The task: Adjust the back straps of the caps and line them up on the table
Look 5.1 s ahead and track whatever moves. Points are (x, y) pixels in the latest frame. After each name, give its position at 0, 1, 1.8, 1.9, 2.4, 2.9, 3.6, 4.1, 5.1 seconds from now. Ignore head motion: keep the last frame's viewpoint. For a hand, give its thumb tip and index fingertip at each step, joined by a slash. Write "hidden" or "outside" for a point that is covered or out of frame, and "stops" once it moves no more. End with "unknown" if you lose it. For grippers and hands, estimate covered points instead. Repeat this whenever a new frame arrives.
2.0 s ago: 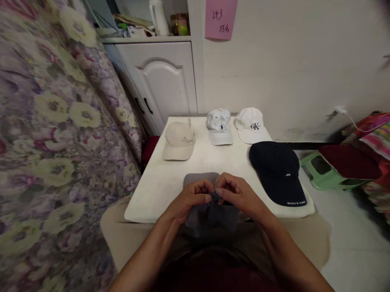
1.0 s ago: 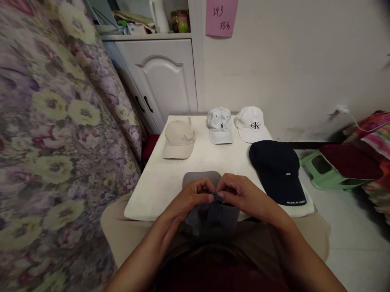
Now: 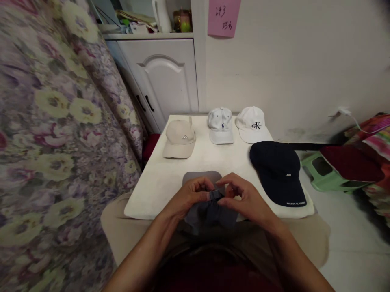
gray "Always" cap: (210, 211) (207, 214) (206, 214) (206, 214) (206, 216) (206, 215) (202, 221) (201, 225) (205, 220)
left hand: (215, 197)/(212, 191) (208, 192)/(206, 199) (206, 198)/(196, 202) (206, 198)/(199, 199) (207, 200)/(208, 205) (205, 198)/(203, 198) (199, 201)/(191, 206) (199, 206)/(189, 209) (204, 199)/(203, 207)
right hand: (218, 200)/(217, 186) (212, 200)/(210, 194) (213, 203)/(211, 196) (213, 202)/(211, 196) (210, 207)/(209, 201) (214, 197)/(214, 199) (202, 204)/(200, 197) (201, 210)/(201, 203) (207, 204)/(209, 201)

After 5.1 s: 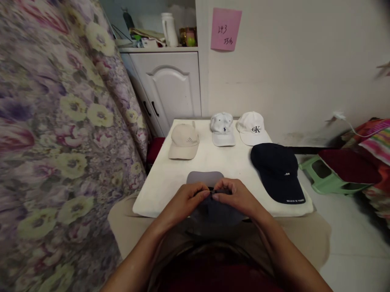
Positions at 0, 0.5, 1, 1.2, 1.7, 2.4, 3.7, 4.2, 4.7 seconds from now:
gray "Always" cap: (211, 211) (212, 208) (212, 210) (212, 210) (210, 207) (213, 213) (218, 184) stops
left hand: (210, 192)/(209, 200) (211, 193)/(210, 198) (210, 192)/(208, 195) (210, 193)/(208, 195) (205, 189)/(203, 194) (197, 183)/(199, 189) (201, 152)/(209, 153) (203, 159)/(209, 158) (197, 162)/(203, 160)
right hand: (213, 197)/(215, 195) (214, 187)/(216, 194) (211, 198)/(208, 184) (211, 196)/(206, 189) (217, 204)/(218, 198) (234, 184)/(230, 184) (237, 153)/(224, 160) (231, 163)/(223, 164) unknown

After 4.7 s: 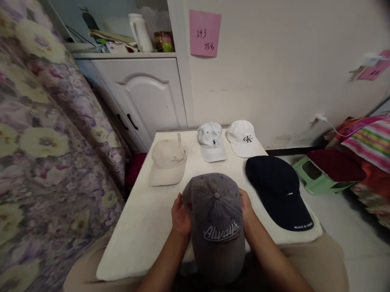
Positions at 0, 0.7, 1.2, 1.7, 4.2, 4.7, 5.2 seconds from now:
gray "Always" cap: (216, 223) (216, 227) (215, 227) (218, 228) (229, 193) stops

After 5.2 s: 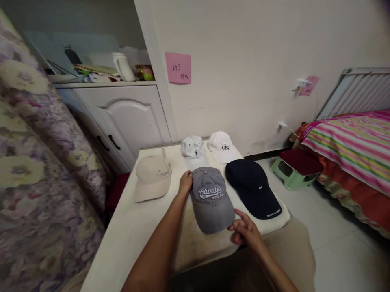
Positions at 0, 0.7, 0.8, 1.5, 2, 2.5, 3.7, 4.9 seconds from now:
gray "Always" cap: (211, 198) (211, 198) (211, 198) (211, 200) (210, 200) (211, 202) (210, 214) (225, 239)
right hand: (233, 222)/(235, 212) (234, 219)/(235, 211) (234, 220)/(235, 212) (221, 240)/(220, 241) (218, 234)/(219, 241) (216, 238)/(218, 247) (238, 246)/(237, 250) (267, 250)/(257, 242)

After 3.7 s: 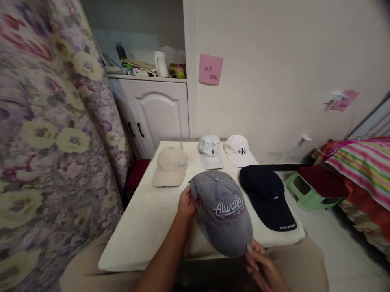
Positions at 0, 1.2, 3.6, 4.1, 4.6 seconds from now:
gray "Always" cap: (222, 209) (237, 234) (224, 196) stops
left hand: (197, 183)/(199, 184) (191, 187)/(209, 185) (203, 173)/(206, 172) unknown
right hand: (248, 246)/(245, 249) (277, 256)/(267, 247) (239, 222)/(237, 219) (237, 223)/(238, 226) (237, 227)/(233, 233)

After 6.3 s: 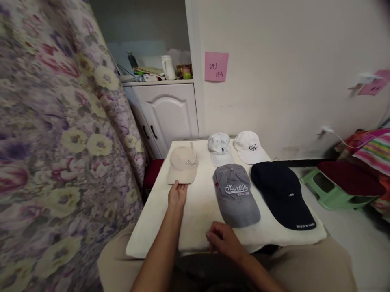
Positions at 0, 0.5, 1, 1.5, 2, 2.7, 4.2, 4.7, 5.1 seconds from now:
beige cap: (183, 165) (181, 170) (186, 210) (187, 222) (187, 236) (192, 270) outside outside outside
left hand: (178, 178)/(180, 175) (176, 179)/(179, 175) (180, 244)/(178, 228) (162, 240)/(165, 230) (160, 227)/(163, 219) (153, 246)/(160, 222) (191, 256)/(191, 265) (195, 255)/(194, 263) (204, 264)/(206, 271)
right hand: (206, 234)/(211, 242) (201, 229)/(205, 234) (207, 216)/(203, 212) (210, 226)/(202, 216) (218, 234)/(206, 224) (234, 229)/(224, 223) (217, 254)/(219, 244) (212, 261)/(218, 246) (211, 262)/(212, 244)

